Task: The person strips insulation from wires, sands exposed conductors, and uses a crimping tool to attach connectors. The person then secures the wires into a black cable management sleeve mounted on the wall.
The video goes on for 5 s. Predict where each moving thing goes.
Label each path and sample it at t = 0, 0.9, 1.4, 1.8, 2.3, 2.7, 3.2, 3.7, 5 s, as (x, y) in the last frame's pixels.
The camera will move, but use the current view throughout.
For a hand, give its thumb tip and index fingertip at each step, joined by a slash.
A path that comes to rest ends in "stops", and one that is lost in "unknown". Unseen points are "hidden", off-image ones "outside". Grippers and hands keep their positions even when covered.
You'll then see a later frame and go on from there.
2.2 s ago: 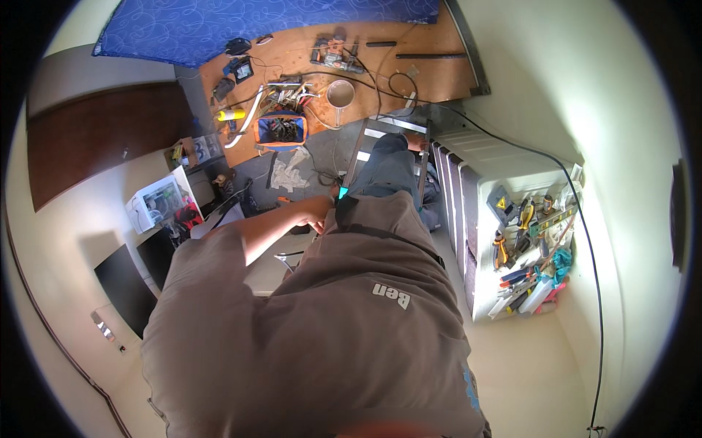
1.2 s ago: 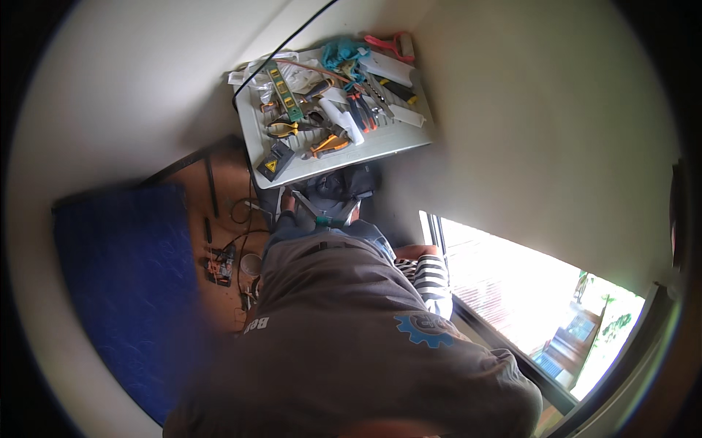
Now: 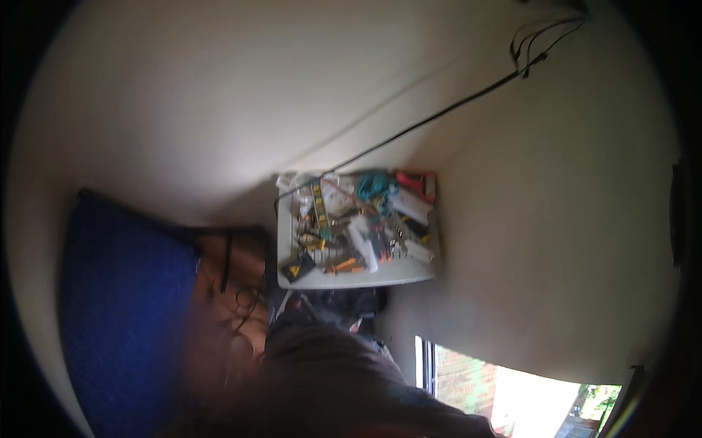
dark sandpaper sheet: hidden hidden hidden hidden (409, 364) (420, 242) (322, 181) (317, 189) (311, 197)
left hand: (256, 370)/(257, 370) (281, 257)/(286, 254) (307, 261)/(312, 258) (317, 262)/(321, 263) (342, 262)/(349, 260) (389, 253)/(408, 211) (310, 213)/(300, 211) (333, 233)/(326, 231) (234, 191)/(278, 149)
right hand: (405, 342)/(405, 339) (421, 323)/(417, 320) (422, 344)/(418, 339) (413, 364)/(408, 356) (411, 376)/(415, 370) (433, 269)/(442, 271) (355, 236)/(354, 206) (335, 224)/(332, 194) (351, 241)/(346, 247)

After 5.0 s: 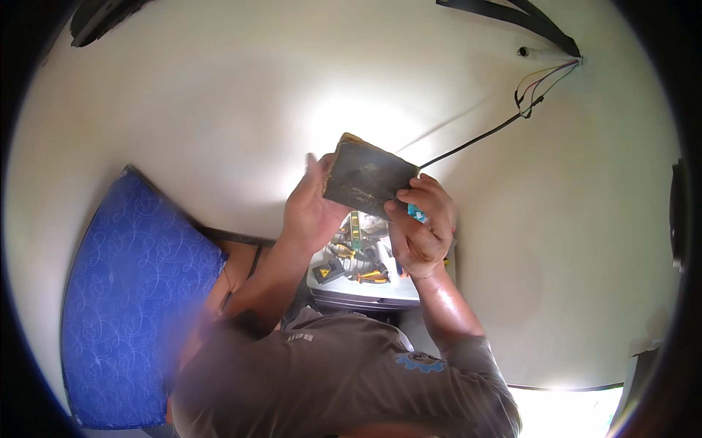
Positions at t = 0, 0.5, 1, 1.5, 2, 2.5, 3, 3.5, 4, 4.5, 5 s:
dark sandpaper sheet: (367, 177) (379, 69) (420, 19) (435, 36) (427, 27) (404, 17) (410, 17) (407, 16) (404, 19) (399, 12) (403, 11)
thin copper pipe in black foam: (507, 14) (507, 14) (521, 22) (516, 23) (515, 20) stops
left hand: (319, 163)/(348, 146) (383, 55)/(383, 34) outside outside outside outside outside outside outside stops
right hand: (388, 214)/(386, 211) (438, 88)/(441, 64) (440, 13)/(432, 4) (435, 19)/(431, 13) (430, 9)/(425, 4) (427, 9)/(422, 5) (421, 8)/(419, 7) (423, 10)/(417, 4) (420, 9)/(414, 6) (418, 6)/(412, 0) (418, 8)/(415, 6)

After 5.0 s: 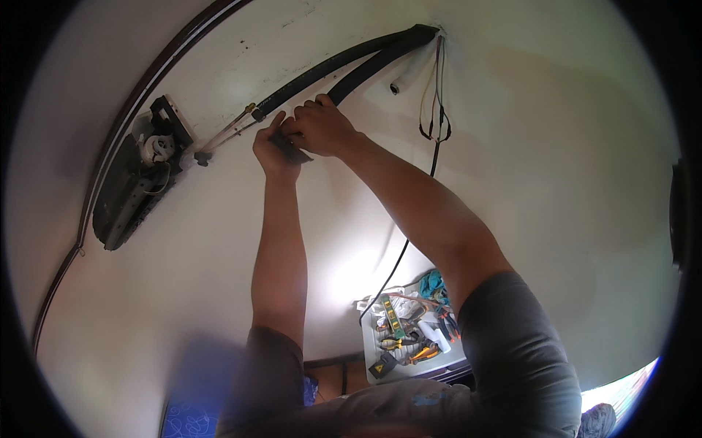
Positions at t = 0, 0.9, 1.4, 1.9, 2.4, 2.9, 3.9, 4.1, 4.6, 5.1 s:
dark sandpaper sheet: (291, 148) (291, 151) (295, 155) (298, 159) (295, 157) (300, 151) (319, 191) (322, 190) (324, 199) (328, 200)
thin copper pipe in black foam: (356, 77) (359, 75) (359, 75) (359, 76) (359, 76) (361, 76) (352, 83) (350, 83) (349, 96) (344, 98)
left hand: (270, 129)/(286, 112) (273, 132)/(288, 115) (273, 131)/(288, 116) (278, 134)/(290, 117) (279, 131)/(288, 117) (279, 131)/(287, 117) (296, 143)/(314, 148) (300, 142)/(312, 144) (304, 149)/(315, 143) (310, 154)/(308, 135)
right hand: (294, 139)/(293, 138) (295, 140)/(289, 137) (297, 142)/(292, 140) (296, 141)/(291, 138) (297, 139)/(294, 139) (296, 140)/(295, 138) (313, 137)/(309, 133) (315, 137)/(311, 133) (318, 134)/(315, 129) (317, 131)/(310, 124)

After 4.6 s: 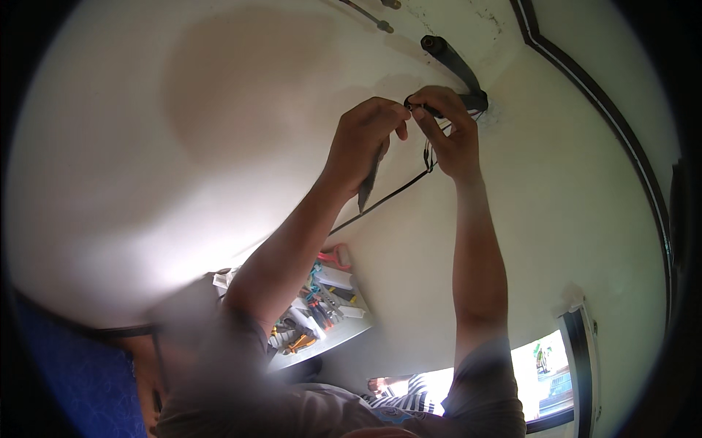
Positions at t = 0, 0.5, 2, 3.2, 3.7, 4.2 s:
dark sandpaper sheet: (369, 184) (365, 184) (394, 181) (373, 83) (398, 24) (388, 44)
thin copper pipe in black foam: (448, 105) (445, 103) (450, 101) (470, 102) stops
thick copper pipe in black foam: (456, 66) (456, 66) (456, 66) (468, 72) (454, 70) (436, 58)
left hand: (400, 116)/(408, 118) (389, 122)/(392, 95) (415, 116)/(418, 97) (382, 64)/(399, 40) (416, 8)/outside (419, 5)/(409, 2)
right hand: (415, 113)/(413, 104) (427, 115)/(422, 98) (443, 110)/(449, 88) (445, 70)/(444, 63) (422, 56)/(424, 43) (396, 43)/(384, 41)

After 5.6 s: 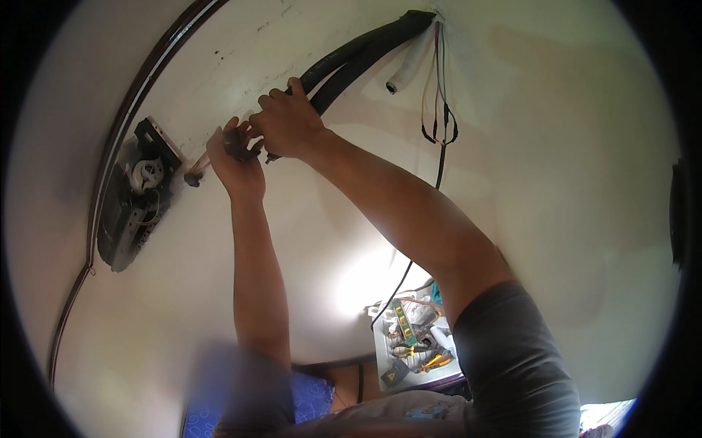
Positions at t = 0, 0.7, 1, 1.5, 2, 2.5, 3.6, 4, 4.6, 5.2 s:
dark sandpaper sheet: (239, 146) (239, 146) (241, 141) (239, 143) (248, 145) (244, 152) (250, 143) (250, 138) (243, 157) (257, 138)
left hand: (215, 133)/(239, 118) (213, 135)/(238, 115) (217, 132)/(239, 115) (213, 136)/(238, 112) (219, 131)/(235, 112) (220, 139)/(237, 116) (229, 127)/(234, 114) (227, 130)/(235, 114) (228, 155)/(227, 128) (264, 142)/(242, 129)
right hand: (265, 142)/(263, 132) (266, 138)/(261, 135) (261, 143)/(258, 137) (264, 136)/(255, 134) (265, 134)/(263, 128) (267, 137)/(261, 131) (270, 124)/(267, 124) stops

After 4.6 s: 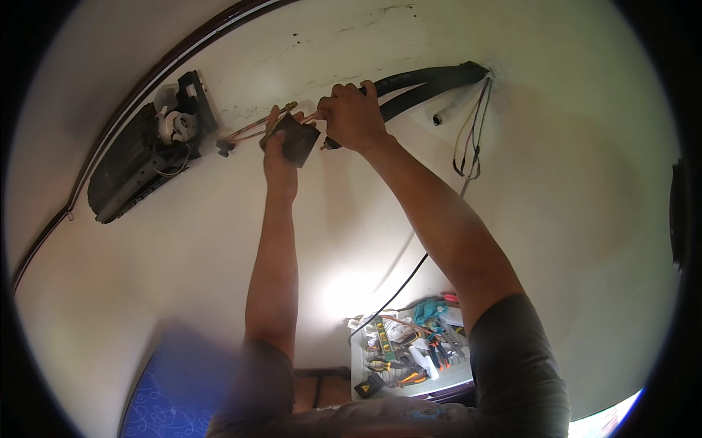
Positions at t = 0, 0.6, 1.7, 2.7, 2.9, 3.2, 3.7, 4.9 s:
dark sandpaper sheet: (293, 140) (308, 127) (304, 122) (313, 132) (303, 122) (306, 123) (314, 119) (309, 111)
left hand: (282, 133)/(283, 108) (318, 133)/(293, 114) (311, 119)/(292, 111) (301, 116)/(292, 110) (310, 117)/(299, 108) (315, 114)/(293, 109) (319, 110)/(290, 106) (317, 106)/(293, 106)

